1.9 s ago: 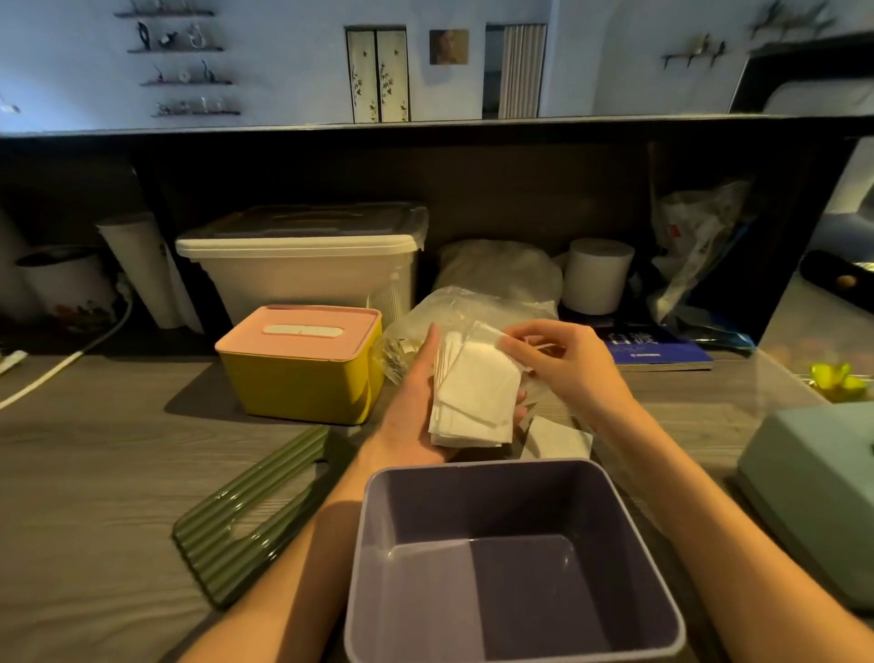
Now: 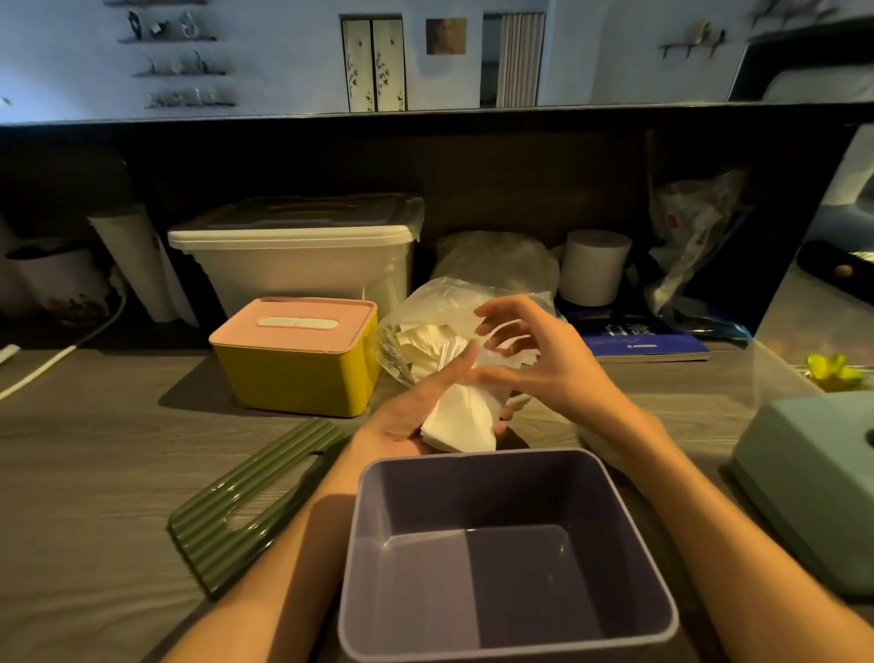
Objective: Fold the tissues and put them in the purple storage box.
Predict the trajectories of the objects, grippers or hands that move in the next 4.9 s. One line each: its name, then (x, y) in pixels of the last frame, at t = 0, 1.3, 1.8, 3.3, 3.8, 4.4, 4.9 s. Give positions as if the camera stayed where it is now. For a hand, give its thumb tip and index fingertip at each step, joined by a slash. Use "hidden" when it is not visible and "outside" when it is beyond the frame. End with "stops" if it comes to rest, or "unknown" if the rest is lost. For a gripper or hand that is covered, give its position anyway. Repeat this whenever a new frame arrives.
stack of white tissues: (464, 407) (481, 395) (479, 401) (450, 542) (444, 565) (494, 569) (494, 569)
purple storage box: (498, 556) (498, 556) (498, 556) (513, 560) (532, 566) (591, 558) (591, 558)
left hand: (476, 344)/(488, 378) (469, 353)/(467, 362) (475, 418)/(471, 379) (382, 455)/(415, 470) (394, 465)/(431, 485) (418, 368)/(439, 384) (417, 333)/(432, 315)
right hand: (468, 375)/(477, 314) (499, 408)/(500, 338) (504, 411)/(516, 360) (446, 531)/(461, 556) (465, 546)/(487, 572) (545, 385)/(532, 395) (468, 364)/(461, 336)

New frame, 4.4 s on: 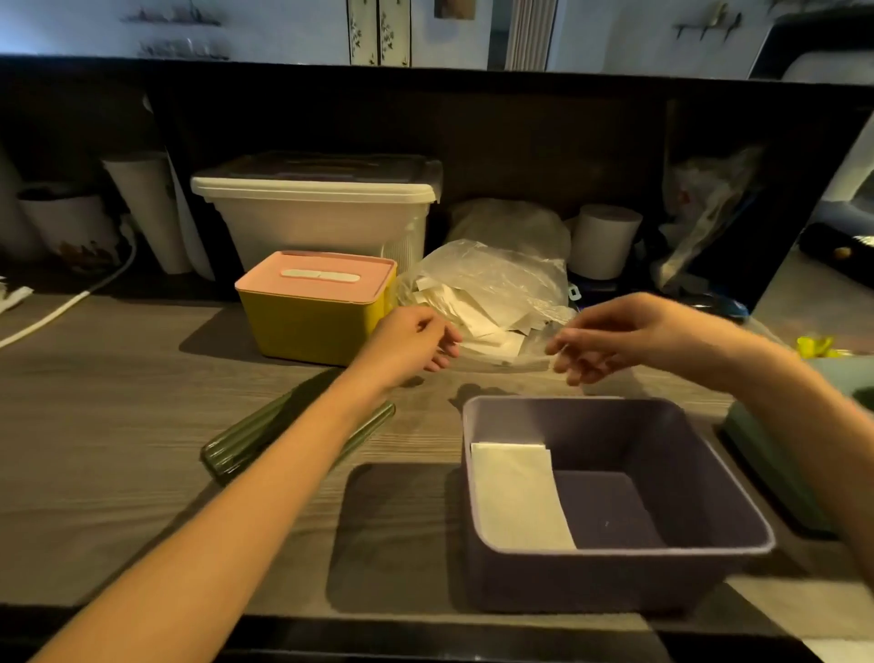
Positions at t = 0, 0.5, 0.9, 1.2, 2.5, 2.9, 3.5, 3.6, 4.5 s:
stack of white tissues: hidden hidden (455, 317) (461, 318) (486, 304) (496, 325) (495, 307) (495, 308) (509, 314)
clear plastic bag of tissues: (486, 303) (486, 299) (491, 297) (494, 295) (509, 253) stops
left hand: (439, 323)/(457, 340) (437, 291)/(452, 274) (429, 298)/(444, 287) (433, 300)/(444, 291) unknown
right hand: (563, 339)/(549, 350) (483, 324)/(477, 298) (476, 329)/(468, 306) (493, 340)/(478, 306) (496, 303)/(493, 264) (500, 299)/(501, 268) (520, 277)/(521, 261) (521, 275)/(520, 263) (531, 269)/(515, 257)

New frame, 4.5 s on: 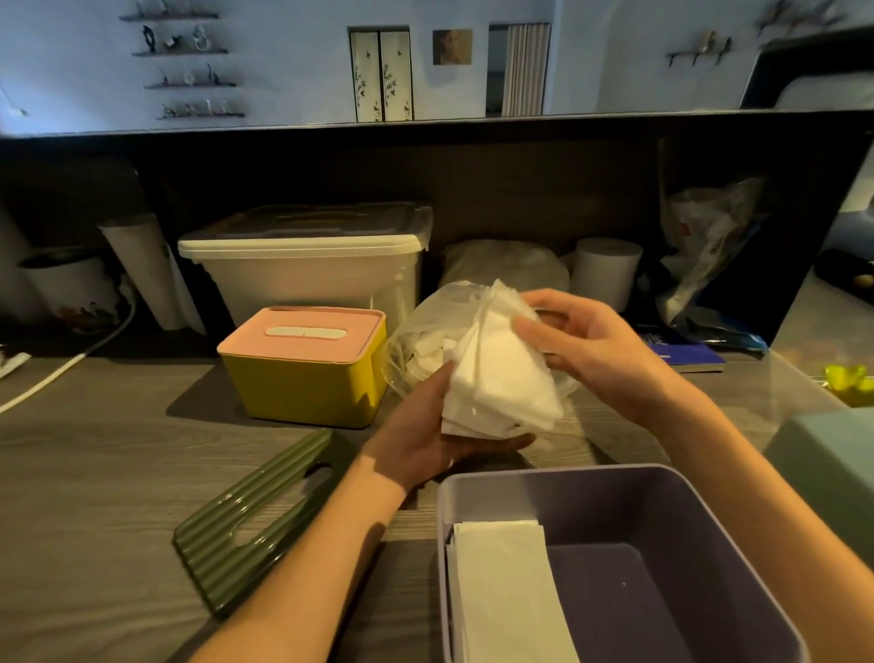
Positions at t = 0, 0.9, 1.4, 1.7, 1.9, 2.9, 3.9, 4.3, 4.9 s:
stack of white tissues: (500, 369) (507, 396) (508, 406) (509, 405) (504, 405) (503, 416) (560, 407) (631, 552) (603, 599)
left hand: (479, 348)/(516, 353) (505, 408)/(494, 374) (477, 373)/(478, 369) (475, 360)/(481, 371) (476, 367)/(479, 379) (501, 425)/(498, 391) (552, 406)/(499, 354) (610, 562)/(559, 514) (538, 544)/(546, 548)
right hand: (519, 322)/(503, 308) (536, 418)/(530, 362) (531, 428)/(515, 370) (523, 424)/(510, 352) (517, 432)/(498, 358) (525, 420)/(532, 337) (603, 364)/(585, 356) (626, 472)/(618, 447) (603, 549)/(582, 523)

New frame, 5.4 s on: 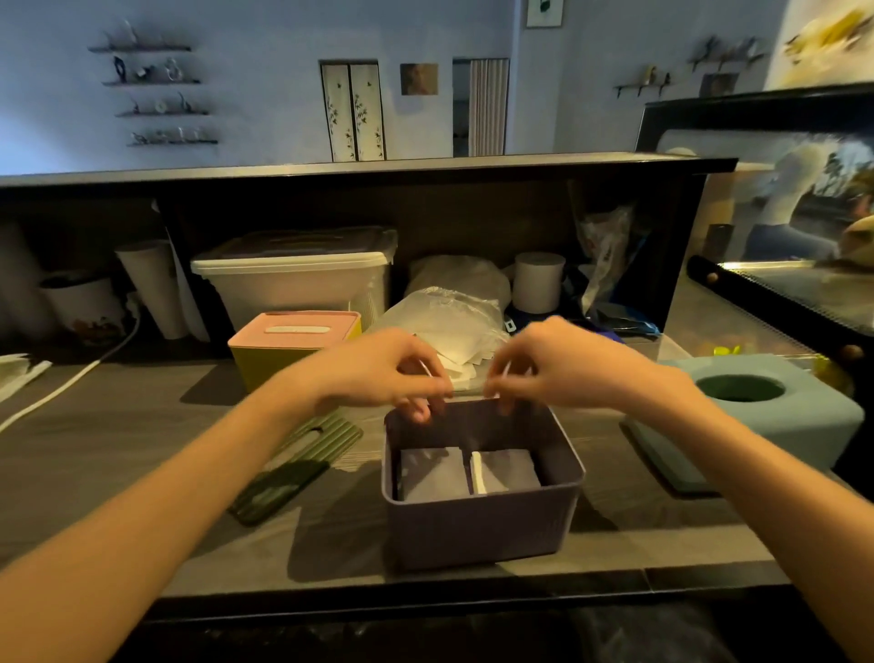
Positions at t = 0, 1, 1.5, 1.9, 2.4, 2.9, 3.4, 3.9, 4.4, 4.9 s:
stack of white tissues: hidden (417, 358) (432, 349) (455, 344) (443, 354) (447, 367) (448, 365) (446, 359) (467, 358) (473, 356)
clear plastic bag of tissues: (444, 328) (437, 326) (429, 320) (419, 314) stops
left hand: (451, 387)/(454, 390) (376, 339)/(387, 338) (387, 335)/(393, 337) (393, 310)/(417, 328) (431, 331)/(451, 334) (452, 356)/(457, 345) (446, 345)/(458, 349) (455, 359)/(454, 350) (461, 372)/(456, 361) (446, 347)/(466, 360)
right hand: (483, 386)/(484, 391) (418, 376)/(409, 345) (446, 350)/(431, 330) (467, 320)/(457, 320) (455, 335)/(457, 314) (452, 331)/(446, 319) (481, 301)/(478, 297) (465, 321)/(468, 312) (487, 297)/(481, 296) (478, 297)/(467, 298)

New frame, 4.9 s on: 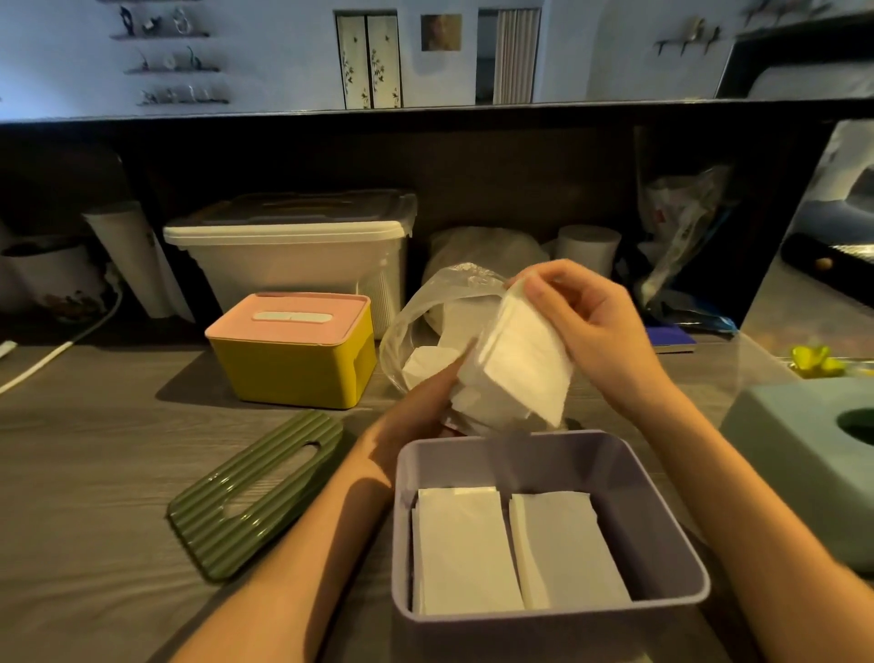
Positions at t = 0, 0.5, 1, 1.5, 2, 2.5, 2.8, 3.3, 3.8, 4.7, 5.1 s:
stack of white tissues: (516, 364) (486, 369) (491, 391) (491, 392) (491, 397) (487, 397) (486, 399) (490, 383) (487, 386) (469, 382) (476, 391)
left hand: (479, 348)/(505, 366) (487, 392)/(483, 350) (487, 358)/(476, 353) (472, 338)/(473, 347) (471, 339)/(473, 353) (466, 342)/(467, 353) (458, 358)/(455, 354) (490, 396)/(473, 356) (493, 397)/(469, 377) (491, 387)/(489, 360) (478, 397)/(465, 365)
right hand: (529, 285)/(513, 286) (504, 382)/(502, 328) (512, 403)/(508, 338) (511, 409)/(509, 354) (499, 409)/(499, 350) (495, 408)/(492, 350) (500, 413)/(486, 356) (511, 399)/(503, 343) (505, 379)/(510, 326) (482, 349)/(486, 311) (502, 399)/(497, 374)

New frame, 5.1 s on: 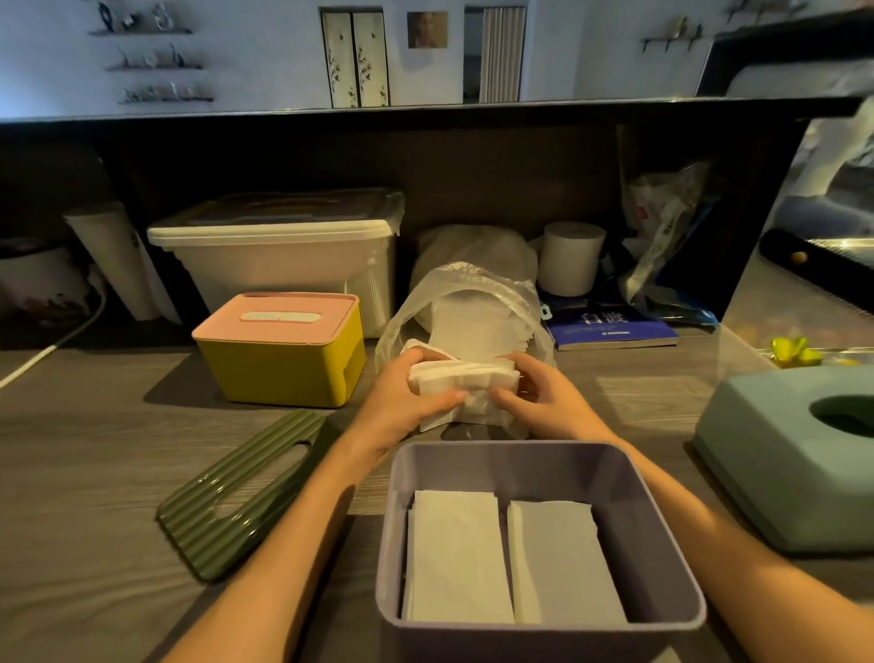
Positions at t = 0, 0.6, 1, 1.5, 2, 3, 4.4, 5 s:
stack of white tissues: (464, 387) (456, 391) (463, 384) (467, 358) (535, 455) (540, 506) (556, 535) (556, 535)
bunch of white tissues: hidden hidden hidden hidden hidden (468, 405) (463, 377) (460, 374)
left hand: (467, 393)/(453, 361) (426, 351)/(427, 348) (468, 399)/(454, 363) (465, 371)/(454, 338) (559, 489)/(497, 440) (507, 511)/(520, 505) (422, 379)/(442, 357) (460, 364)/(436, 350)
right hand: (490, 395)/(485, 370) (470, 403)/(465, 333) (491, 388)/(481, 333) (505, 369)/(503, 320) (561, 406)/(558, 396) (544, 513)/(522, 483) (486, 390)/(472, 372) (490, 356)/(477, 360)

